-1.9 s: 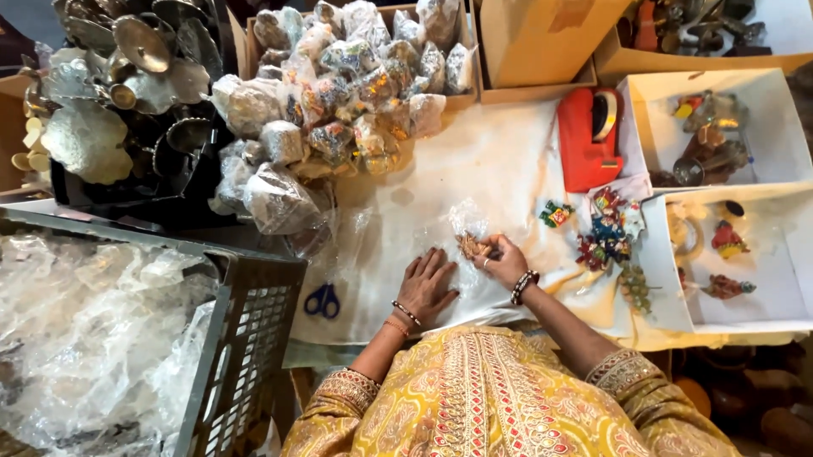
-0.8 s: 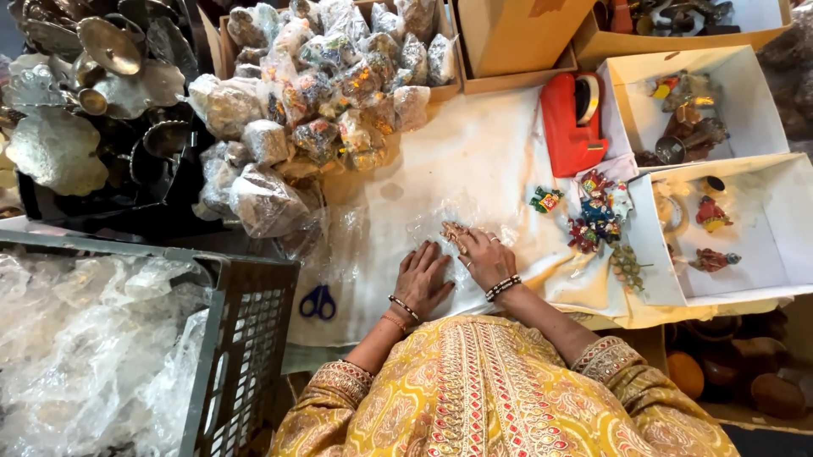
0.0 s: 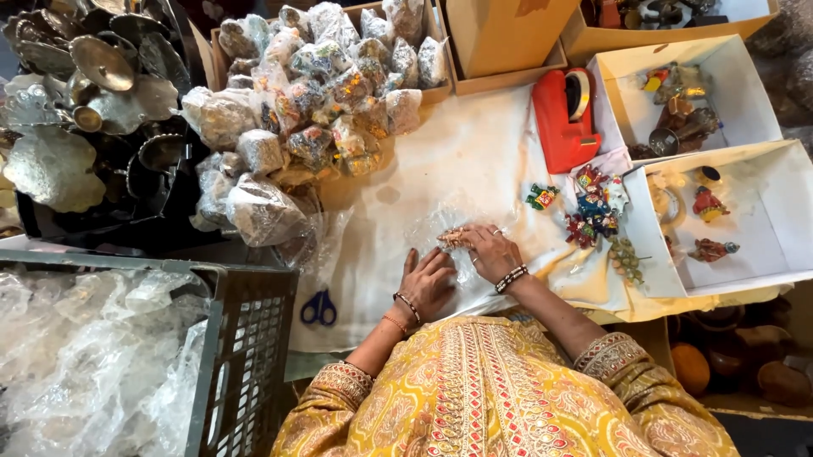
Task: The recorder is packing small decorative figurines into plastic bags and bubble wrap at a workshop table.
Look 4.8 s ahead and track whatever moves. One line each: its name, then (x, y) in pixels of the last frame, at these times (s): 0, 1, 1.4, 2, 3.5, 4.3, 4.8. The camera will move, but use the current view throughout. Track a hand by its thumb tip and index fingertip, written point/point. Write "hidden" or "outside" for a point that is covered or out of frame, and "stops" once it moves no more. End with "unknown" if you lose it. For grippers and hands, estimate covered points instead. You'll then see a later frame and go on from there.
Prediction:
small copper-brown figurine: (455, 237) (460, 250) stops
left hand: (451, 290)/(454, 271) (448, 287)/(443, 269) (436, 285)/(439, 275) (437, 283)/(440, 274) (454, 256)/(459, 247) (454, 258)/(458, 252) (463, 254)/(456, 228)
right hand: (473, 252)/(462, 236) (465, 257)/(467, 235) (464, 261)/(464, 239) (466, 263)/(466, 240) (466, 249)/(467, 243) (467, 230)/(468, 225) (473, 258)/(469, 254)

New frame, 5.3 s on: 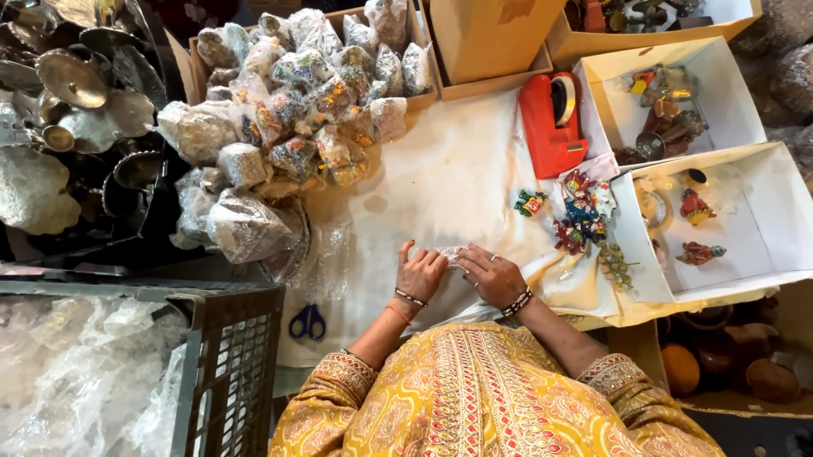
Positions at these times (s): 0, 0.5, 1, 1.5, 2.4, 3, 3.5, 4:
small copper-brown figurine: (451, 256) (443, 260) (457, 262) (471, 263) (463, 262) (450, 254) (436, 247) (446, 266)
clear plastic wrapping bag: (450, 255) (436, 260) (437, 255) (468, 263) (460, 261) (443, 250) (426, 233) (442, 248)
left hand: (444, 263)/(441, 265) (408, 275)/(406, 274) (448, 278)/(454, 254) (449, 274)/(454, 257) (452, 275)/(456, 261) (431, 271)/(426, 249) (437, 253)/(441, 252) (443, 268)/(449, 261)
right hand: (467, 279)/(459, 261) (466, 274)/(458, 262) (470, 272)/(458, 260) (506, 269)/(505, 261) (480, 268)/(476, 255) (459, 268)/(460, 246) (440, 275)/(445, 250) (460, 250)/(459, 233)

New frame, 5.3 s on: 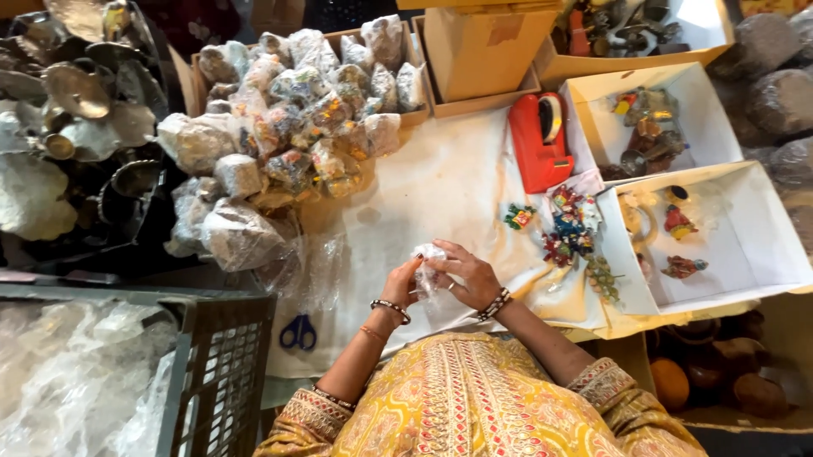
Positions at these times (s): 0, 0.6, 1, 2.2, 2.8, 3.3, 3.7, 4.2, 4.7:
small copper-brown figurine: (433, 268) (440, 261) (437, 258) (440, 260) (443, 265) (448, 264) (455, 268) (454, 264) (445, 271)
clear plastic wrapping bag: (431, 264) (436, 252) (434, 250) (439, 258) (443, 265) (447, 265) (452, 264) (453, 263) (445, 269)
left hand: (420, 262)/(429, 267) (431, 251)/(437, 246) (435, 252)/(440, 246) (438, 265)/(435, 248) (441, 276)/(443, 256) (435, 270)/(431, 249) (447, 297)/(453, 256) (447, 283)/(442, 277) (440, 275)/(448, 266)
right hand: (439, 281)/(430, 261) (466, 279)/(453, 252) (440, 276)/(445, 268) (448, 263)/(442, 255) (457, 247)/(452, 234) (453, 259)/(450, 251) (467, 250)/(461, 248) (458, 256)/(454, 256) (449, 264)/(445, 260)

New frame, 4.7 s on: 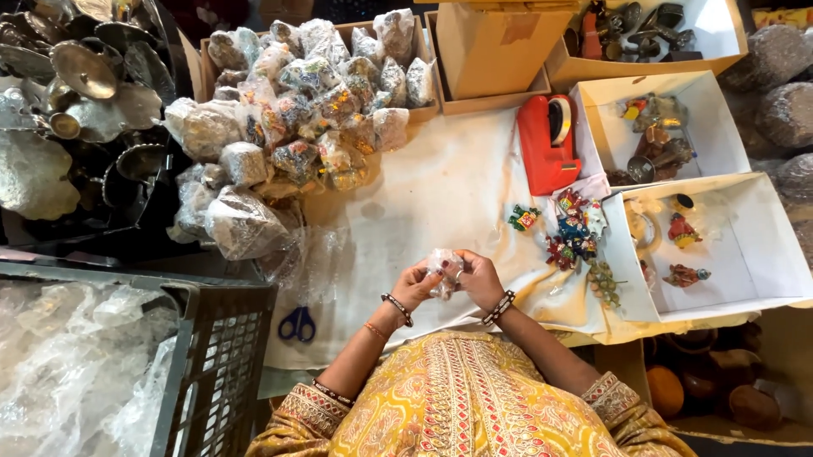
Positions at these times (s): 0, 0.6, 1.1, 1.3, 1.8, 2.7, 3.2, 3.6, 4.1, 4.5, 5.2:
small copper-brown figurine: (445, 270) (433, 267) (431, 264) (429, 265) (439, 271) stops
clear plastic wrapping bag: (445, 269) (436, 259) (437, 255) (436, 254) (440, 251) (451, 258) (463, 253) (464, 254) (461, 255) (458, 255) (436, 265)
left hand: (439, 274)/(448, 266) (434, 271)/(436, 258) (431, 269)/(431, 255) (428, 270)/(427, 256) (436, 284)/(430, 249) (424, 239)/(411, 229) (447, 268)/(450, 263) (444, 277)/(446, 247) (433, 261)/(434, 244) (443, 267)/(437, 251) (380, 226)/(380, 227)
right hand: (448, 264)/(445, 260) (450, 260)/(448, 251) (457, 252)/(452, 251) (461, 251)/(456, 247) (446, 268)/(449, 260) (468, 279)/(469, 283) (456, 273)/(454, 278) (452, 267)/(447, 272) (456, 267)/(451, 269) (460, 272)/(455, 273) (481, 278)/(481, 280)

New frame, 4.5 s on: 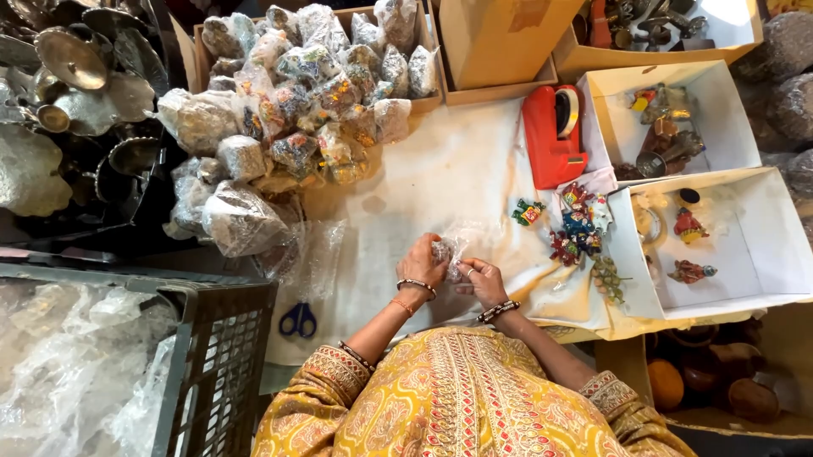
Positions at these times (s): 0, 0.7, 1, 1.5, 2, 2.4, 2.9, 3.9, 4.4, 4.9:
small copper-brown figurine: (442, 260) (442, 260) (442, 260) (439, 258) (440, 259) (438, 259) (438, 259) (438, 259) (429, 254) (419, 235)
clear plastic wrapping bag: (460, 249) (437, 259) (437, 252) (437, 252) (437, 252) (437, 252) (437, 252) (439, 254) (440, 250) (428, 233)
blue-handled scissors: (300, 316) (300, 316) (300, 316) (292, 314) (334, 291) (384, 277) (454, 242) (493, 257) (493, 266) (492, 277)
left hand: (444, 260)/(437, 243) (379, 218)/(380, 219) (405, 277)/(400, 272) (312, 326)/(303, 311) (326, 323)/(333, 303) (374, 275)/(374, 252) (440, 263)/(440, 227) (402, 272)/(394, 246) (437, 267)/(434, 250) (425, 257)/(426, 233)
right hand: (461, 264)/(456, 264) (483, 270)/(482, 272) (462, 271)/(460, 257) (437, 283)/(430, 264) (446, 282)/(442, 263) (449, 270)/(452, 265) (449, 269)/(460, 249) (486, 266)/(487, 254) (485, 281)/(485, 268) (488, 289)/(482, 281)

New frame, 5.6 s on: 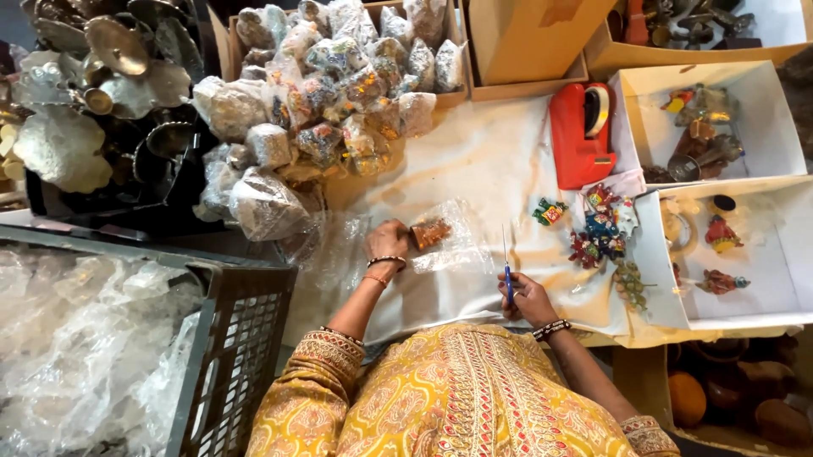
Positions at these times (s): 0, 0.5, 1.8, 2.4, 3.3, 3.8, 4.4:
small copper-brown figurine: (429, 234) (413, 215) stops
clear plastic wrapping bag: (437, 237) (422, 228) stops
blue-handled scissors: (507, 273) (508, 271) (482, 285) (480, 284) (474, 272) (473, 268) (465, 261)
left hand: (404, 234)/(403, 230) (387, 206)/(385, 200) (462, 259)/(459, 258) (463, 260)/(460, 259) (458, 260)/(456, 257) (454, 261)/(452, 258) (451, 265)/(449, 260)
right hand: (501, 286)/(498, 279) (502, 285)/(500, 279) (483, 296)/(472, 301) (479, 295)/(470, 300) (473, 281)/(465, 286) (474, 277)/(463, 283) (462, 271)/(458, 273)

